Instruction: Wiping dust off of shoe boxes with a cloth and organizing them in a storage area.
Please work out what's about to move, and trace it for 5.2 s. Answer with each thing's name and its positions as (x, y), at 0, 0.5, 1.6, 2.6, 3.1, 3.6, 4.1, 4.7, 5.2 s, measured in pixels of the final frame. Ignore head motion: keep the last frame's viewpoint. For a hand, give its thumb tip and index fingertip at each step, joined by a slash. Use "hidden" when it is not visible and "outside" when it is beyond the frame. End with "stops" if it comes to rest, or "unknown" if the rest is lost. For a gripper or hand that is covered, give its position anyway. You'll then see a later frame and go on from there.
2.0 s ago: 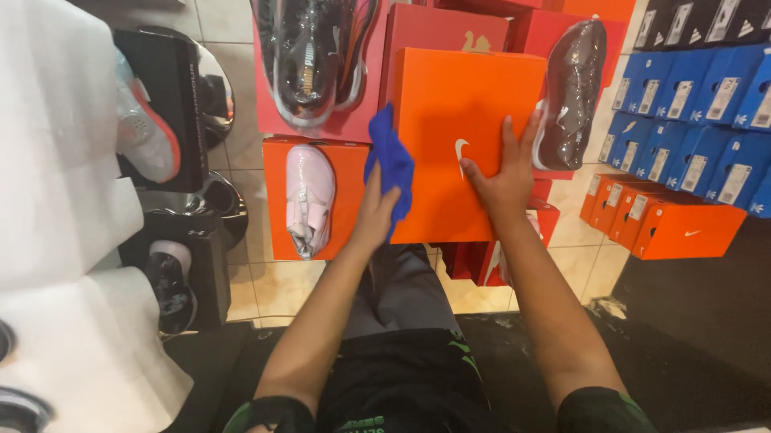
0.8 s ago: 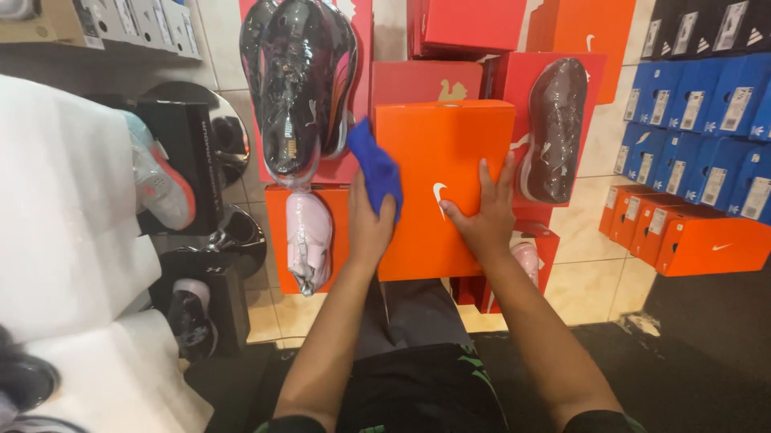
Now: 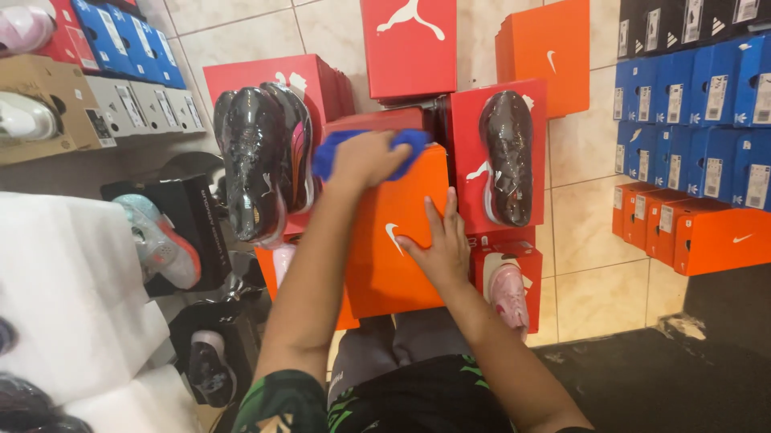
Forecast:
blue cloth: (367, 154) (395, 145) (346, 205) (387, 240) (408, 221) (329, 217) (411, 232) (488, 205) (467, 343)
orange Nike shoe box: (398, 231) (390, 233) (391, 229) (387, 223) (385, 226) (386, 225) (412, 250) (439, 223) (445, 227)
left hand: (409, 149)/(396, 146) (441, 145)/(428, 139) (378, 233)/(359, 204) (424, 275)/(423, 244) (442, 255)/(442, 221) (344, 235)/(312, 211) (401, 298)/(384, 244) (485, 239)/(492, 209) (446, 416)/(450, 378)
right hand: (397, 240)/(427, 199) (399, 236)/(428, 197) (398, 234)/(428, 197) (443, 231)/(446, 193) (467, 244)/(491, 197) (439, 221)/(453, 191) (520, 266)/(500, 226) (552, 345)/(571, 270) (565, 344)/(565, 277)

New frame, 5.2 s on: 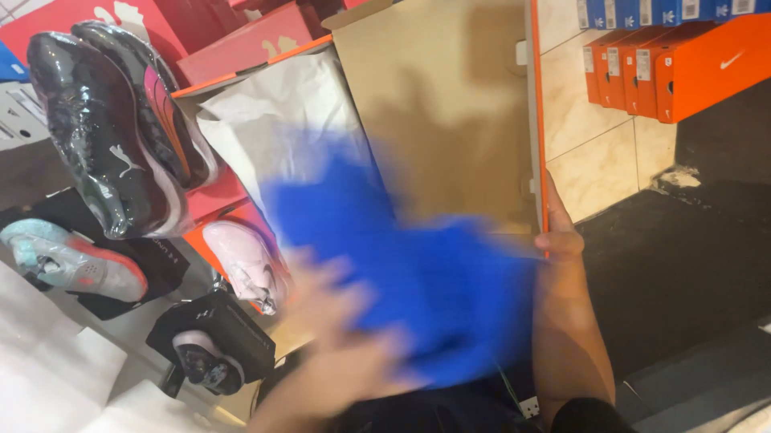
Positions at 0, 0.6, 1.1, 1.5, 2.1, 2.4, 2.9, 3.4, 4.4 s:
blue cloth: (404, 277) (435, 74) (458, 106) (425, 110) (454, 66) (476, 108) (447, 18) (407, 33) (470, 113)
orange Nike shoe box: (367, 144) (362, 137) (358, 132) (356, 129) (362, 133) (360, 130) (357, 129) (358, 120) (356, 120)
left hand: (398, 368)/(385, 327) (475, 121)/(463, 69) (499, 166)/(506, 116) (457, 175)/(460, 122) (494, 136)/(496, 91) (501, 183)/(505, 147) (485, 83)/(486, 30) (441, 103)/(437, 50) (480, 179)/(502, 142)
right hand: (536, 239)/(523, 161) (532, 235)/(515, 144) (535, 220)/(514, 143) (534, 217)/(512, 142) (532, 224)/(513, 168) (533, 222)/(511, 168) (528, 225)/(508, 174) (523, 191)/(495, 127) (546, 197)/(509, 113)

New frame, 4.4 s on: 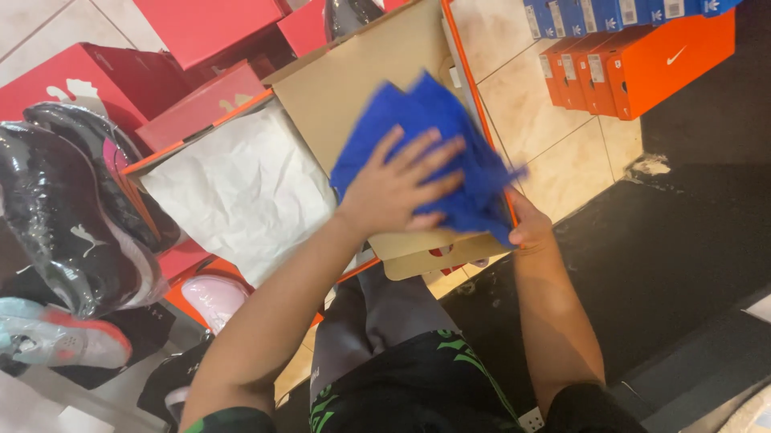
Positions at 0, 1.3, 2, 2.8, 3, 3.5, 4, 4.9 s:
blue cloth: (428, 156) (417, 147) (409, 53) (302, 382) (321, 409) (271, 327) (267, 313) outside
orange Nike shoe box: (319, 174) (330, 172) (334, 173) (243, 238) (252, 207) (260, 196) (254, 193) outside
left hand: (446, 217)/(462, 180) (424, 202)/(444, 156) (444, 114)/(440, 65) (299, 388)/(306, 373) (328, 404)/(327, 394) (254, 299)/(263, 293) (258, 264)/(249, 237) outside
right hand: (510, 230)/(466, 149) (514, 226)/(496, 160) (529, 182)/(512, 96) (301, 351)/(281, 281) (282, 303)/(243, 265) (365, 224)/(404, 183) (356, 221)/(377, 185) outside

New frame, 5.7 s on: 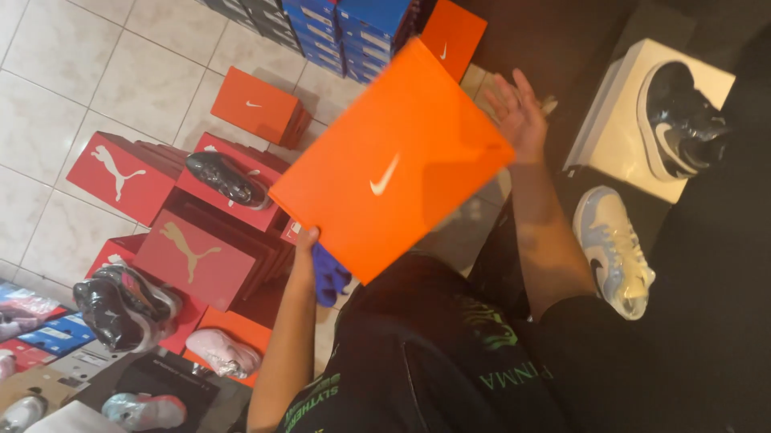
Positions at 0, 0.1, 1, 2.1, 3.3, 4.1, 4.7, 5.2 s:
blue cloth: (329, 274) (339, 261) (419, 139) (426, 98) (422, 93) (418, 91) (373, 129) (344, 108)
orange Nike shoe box: (392, 162) (385, 137) (465, 54) (451, 27) (452, 32) (448, 28) (435, 30) (435, 30)
left hand: (319, 228)/(328, 207) (321, 211)/(342, 204) (423, 95)/(400, 107) (421, 72)/(402, 75) (420, 69)/(405, 71) (422, 56)/(410, 75) (347, 115)/(356, 121) (319, 120)/(329, 122)
right hand: (522, 100)/(512, 77) (507, 128)/(500, 110) (487, 72)/(476, 87) (469, 57)/(469, 61) (470, 71)/(473, 72) (471, 65)/(480, 63) (395, 85)/(382, 85) (341, 110)/(341, 105)

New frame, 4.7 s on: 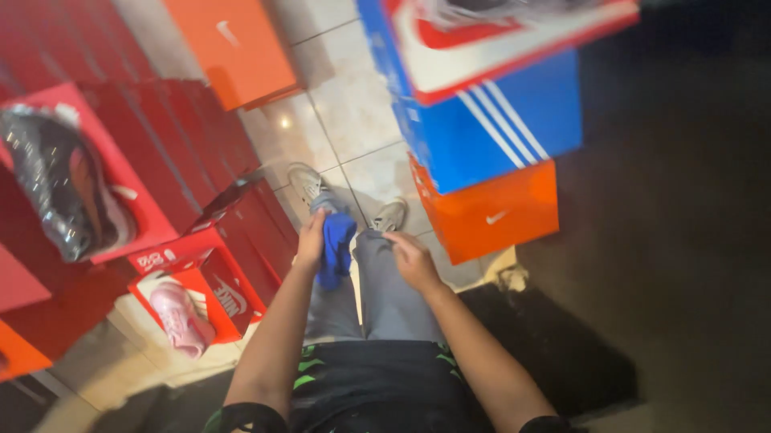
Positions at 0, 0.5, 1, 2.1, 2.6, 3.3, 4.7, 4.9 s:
blue cloth: (337, 247) (328, 191) (321, 96) outside outside (48, 311) (84, 425) (106, 416)
orange Nike shoe box: (231, 38) (231, 38) (231, 38) (230, 28) outside (36, 413) outside outside
left hand: (323, 207)/(332, 210) (286, 183)/(302, 180) (286, 149)/(291, 151) (213, 79)/(235, 94) outside/(30, 113) outside outside outside
right hand: (397, 246)/(383, 234) (324, 187)/(333, 175) (313, 84)/(319, 75) outside outside outside outside/(81, 411) (114, 432)/(108, 401)

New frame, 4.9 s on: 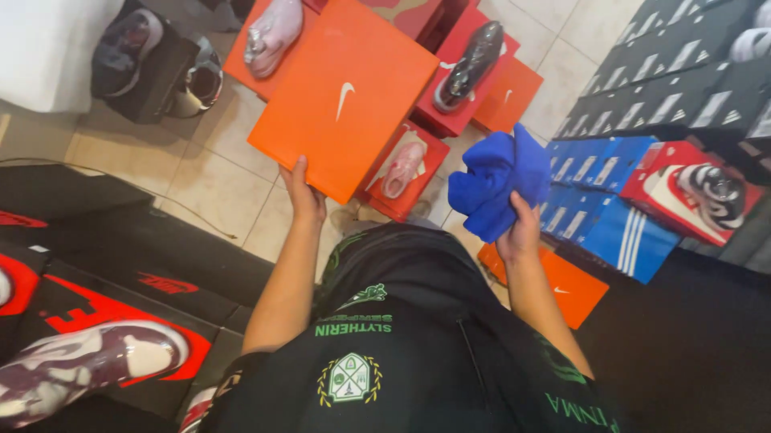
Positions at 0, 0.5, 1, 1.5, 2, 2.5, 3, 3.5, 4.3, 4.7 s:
blue cloth: (500, 183) (527, 124) (405, 157) (404, 161) (375, 17) (380, 37) (389, 11) (387, 1) (412, 27) (370, 40)
orange Nike shoe box: (343, 97) (384, 81) (355, 33) (373, 40) (373, 22) (383, 22) stops
left hand: (301, 149)/(279, 148) (323, 114)/(294, 96) (317, 58)/(285, 61) (333, 68)/(321, 73) (339, 22)/(338, 3) (344, 5)/outside (342, 12)/outside (342, 7)/outside outside outside
right hand: (512, 192)/(521, 179) (528, 150)/(547, 131) (407, 169)/(429, 163) (408, 168)/(429, 159) (360, 55)/(373, 34) (350, 49)/(364, 28) (360, 25)/outside (356, 10)/outside (378, 49)/(395, 18) (339, 51)/(350, 24)

